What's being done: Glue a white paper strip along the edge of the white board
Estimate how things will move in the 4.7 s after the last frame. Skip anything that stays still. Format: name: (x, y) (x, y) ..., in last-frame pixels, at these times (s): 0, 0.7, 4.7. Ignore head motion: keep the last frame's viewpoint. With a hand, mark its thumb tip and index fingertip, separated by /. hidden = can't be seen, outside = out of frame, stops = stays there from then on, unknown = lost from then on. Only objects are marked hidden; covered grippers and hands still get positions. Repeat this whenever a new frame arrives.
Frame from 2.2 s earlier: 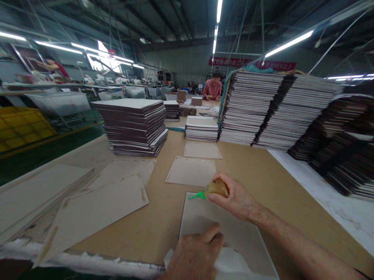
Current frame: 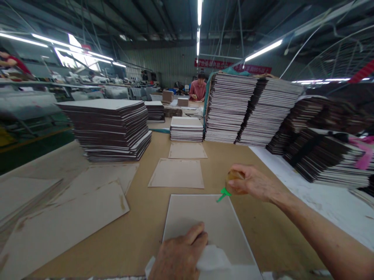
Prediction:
glue bottle with green nozzle: (234, 181) (194, 180) (280, 187)
right hand: (231, 181)/(235, 183) (193, 181)/(195, 180) (287, 191)/(294, 197)

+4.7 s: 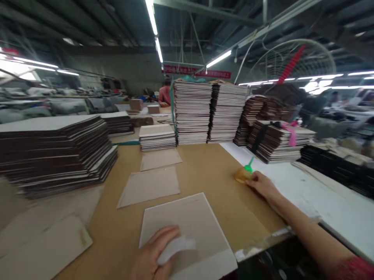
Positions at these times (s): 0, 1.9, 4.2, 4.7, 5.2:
spare white paper strip: hidden (134, 219) hidden hidden (145, 215)
right hand: (248, 177)/(253, 180) (203, 196)/(210, 206) (201, 200)/(208, 201) (200, 201)/(204, 203) (202, 198)/(203, 202)

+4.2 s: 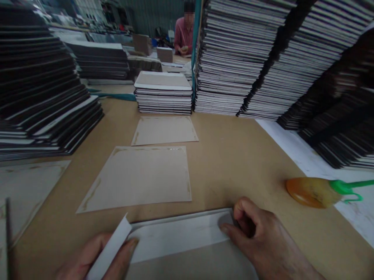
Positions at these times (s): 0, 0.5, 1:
right hand: (227, 223)/(241, 231) (225, 224)/(231, 228) (231, 223)/(231, 228)

